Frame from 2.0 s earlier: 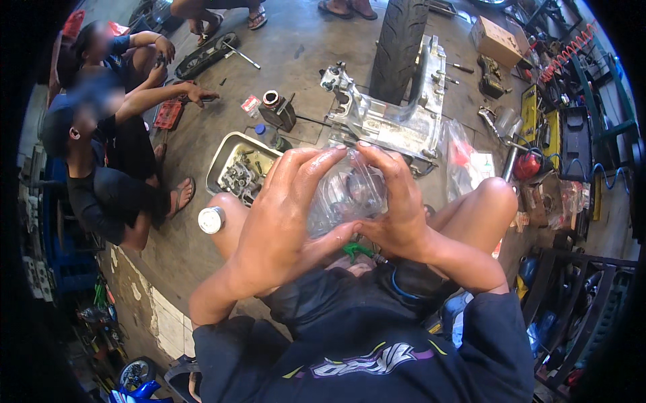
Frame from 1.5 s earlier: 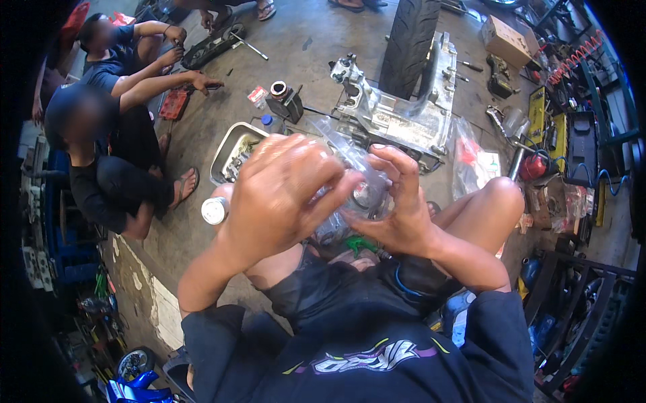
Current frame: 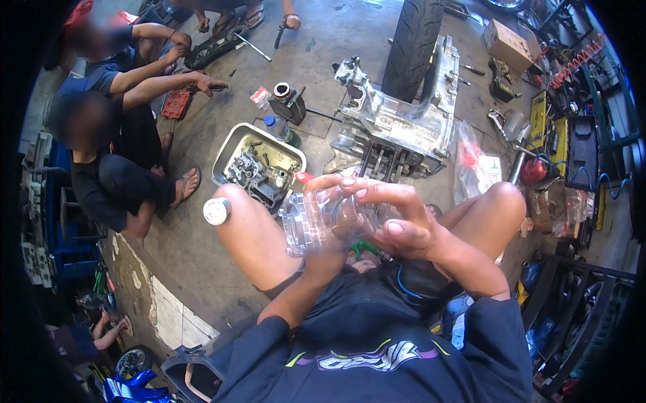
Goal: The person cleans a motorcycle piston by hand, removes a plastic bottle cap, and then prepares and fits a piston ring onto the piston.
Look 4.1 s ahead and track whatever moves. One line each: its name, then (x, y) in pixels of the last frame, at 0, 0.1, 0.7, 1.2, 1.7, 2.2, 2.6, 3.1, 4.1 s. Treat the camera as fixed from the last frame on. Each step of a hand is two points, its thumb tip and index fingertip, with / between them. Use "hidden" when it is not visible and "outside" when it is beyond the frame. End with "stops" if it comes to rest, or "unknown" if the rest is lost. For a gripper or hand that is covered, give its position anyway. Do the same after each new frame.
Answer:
clear plastic package: (328, 220) (330, 220) (415, 171) (489, 182) (534, 191) (562, 197) (566, 182) (558, 188) hidden
thin metal piston rings: hidden hidden hidden (289, 222) (303, 228) (327, 221) (328, 223) (331, 224) (333, 233)
left hand: (361, 207)/(335, 176) (363, 205)/(340, 180) (308, 193)/(304, 186) (291, 209)/(294, 204) (303, 216)/(304, 209) (321, 216)/(316, 209) (324, 219)/(316, 212) (328, 220)/(320, 215) (333, 222)/(330, 216)
right hand: (359, 234)/(368, 228) (360, 227)/(378, 217) (442, 163)/(470, 134) (507, 203)/(522, 202) (450, 233)/(465, 229) (538, 188)/(554, 191) (538, 175)/(557, 173) (533, 180)/(545, 183) (410, 244)/(417, 228)

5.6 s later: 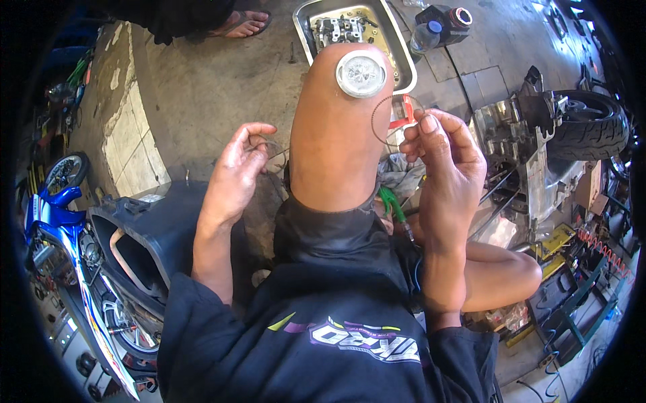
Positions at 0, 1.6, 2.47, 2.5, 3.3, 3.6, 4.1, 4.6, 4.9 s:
silver piston: (361, 74) (367, 83) (379, 106) (379, 108) (376, 116) (379, 115) (381, 94) (389, 96) (372, 81)
thin metal piston rings: (266, 157) hidden hidden hidden hidden hidden (295, 98) (321, 58) (366, 55)
left hand: (267, 147)/(277, 131) (318, 83)/(315, 80) (334, 124)/(320, 109) (334, 125)/(320, 110) (335, 148)/(326, 125) (342, 153)/(331, 126) (340, 104)/(331, 91) (302, 69)/(307, 46) (330, 71)/(319, 45)
right hand: (425, 120)/(418, 112) (388, 105)/(392, 87) (386, 156)/(406, 117) (386, 156)/(406, 119) (389, 162)/(405, 131) (389, 161)/(408, 136) (381, 143)/(410, 96) (374, 140)/(413, 78) (386, 136)/(430, 82)

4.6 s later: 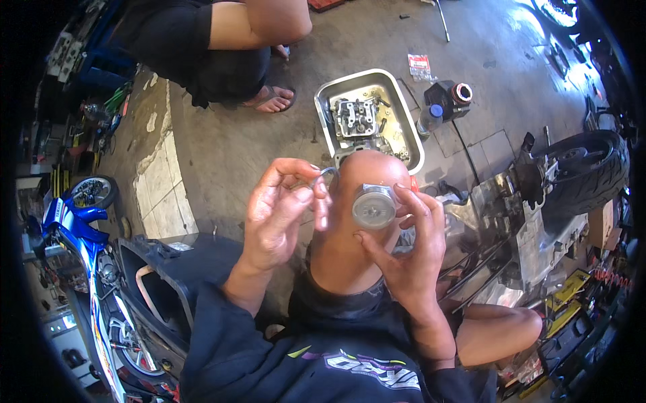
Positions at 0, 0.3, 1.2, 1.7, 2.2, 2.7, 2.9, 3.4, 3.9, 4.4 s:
silver piston: (373, 208) (360, 193) stops
thin metal piston rings: (323, 181) (352, 183) (430, 247) (445, 249) (474, 260) (469, 273) (472, 274) (477, 292) (534, 315) (539, 315)
dark piston ring: hidden hidden hidden hidden hidden hidden hidden hidden (499, 262) (534, 207)
left hand: (308, 192)/(314, 169) (326, 198)/(320, 173) (389, 239)/(366, 201) (403, 242)/(411, 221) (452, 289)/(452, 276) (443, 292)/(440, 288) (445, 287)/(441, 281) (456, 283)/(452, 273) (495, 258)/(497, 252) (529, 207)/(527, 198)
right hand: (367, 234)/(397, 187) (376, 232)/(409, 191) (457, 243)/(464, 224) (484, 254)/(487, 232) (493, 256)/(490, 237) (493, 268)/(497, 250) (494, 283)/(498, 266) (477, 311)/(498, 313) (532, 326)/(538, 322) (539, 329)/(538, 325)

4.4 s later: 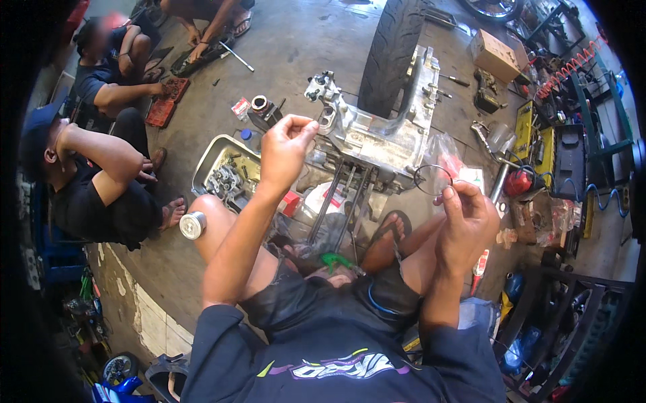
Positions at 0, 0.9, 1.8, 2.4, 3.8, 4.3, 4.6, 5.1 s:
thin metal piston rings: (432, 179) (427, 179) (425, 180) (422, 181) (319, 212) (272, 228) (250, 231) (246, 232)
dark piston ring: (328, 121) (306, 102) (311, 102) (309, 103) hidden hidden hidden hidden
left hand: (316, 126)/(313, 123) (282, 114)/(283, 105) (298, 94)/(295, 81) (303, 113)/(294, 100) (312, 214)/(306, 205) (276, 233)/(270, 229) (263, 237)/(251, 234) (255, 233)/(246, 236)
right hand: (447, 188)/(448, 186) (439, 189)/(445, 183) (437, 189)/(442, 185) (435, 190)/(440, 184) (347, 217)/(351, 206) (306, 233)/(309, 225) (281, 230)/(281, 224) (274, 226)/(274, 220)

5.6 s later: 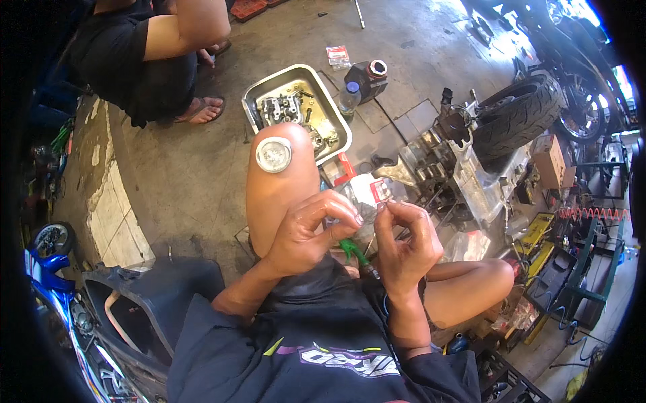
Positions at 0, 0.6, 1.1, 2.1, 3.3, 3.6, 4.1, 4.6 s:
silver piston: (274, 154) (274, 154) (274, 154) (274, 154) (343, 166) (473, 120) (578, 141) (558, 143)
thin metal piston rings: (373, 210) (346, 218) (333, 231) (271, 193) stops
left hand: (353, 228)/(351, 224) (321, 226)/(334, 217) (314, 243)/(329, 232) (266, 197)/(255, 188) (325, 184)/(328, 136) (424, 93)/(448, 69) (553, 96)/(567, 86) (538, 111)/(540, 86)
right hand: (381, 209)/(391, 206) (353, 224)/(363, 219) (347, 236)/(352, 231) (293, 191)/(302, 172) (337, 197)/(357, 150) (478, 194)/(492, 123) (596, 193)/(593, 145) (570, 181)/(581, 114)

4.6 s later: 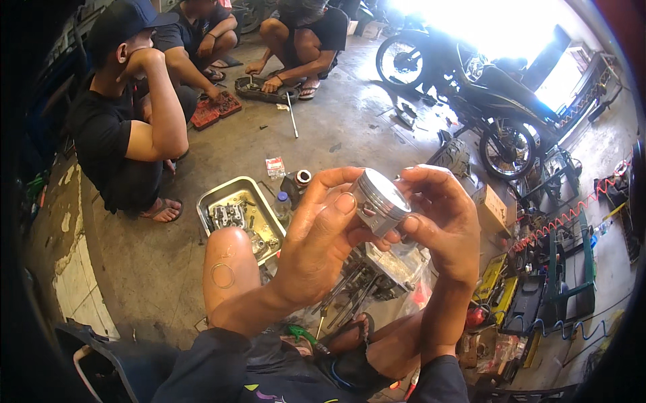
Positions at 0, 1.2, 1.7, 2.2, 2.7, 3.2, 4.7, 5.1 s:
silver piston: (378, 203) (385, 210) (391, 212) (391, 216) (389, 221) (394, 228) (394, 218) (392, 217)
left hand: (338, 193)/(363, 173) (381, 235)/(360, 206) (387, 252)/(364, 183) (383, 251)/(362, 194) (383, 254)/(365, 197) (383, 257)/(371, 206) (380, 244)/(375, 221) (380, 242)/(373, 219)
right hand: (398, 221)/(406, 174) (388, 244)/(403, 158) (404, 258)/(419, 160) (398, 261)/(413, 164) (397, 263)/(411, 170) (394, 261)/(422, 183) (396, 239)/(412, 196) (394, 239)/(410, 196)

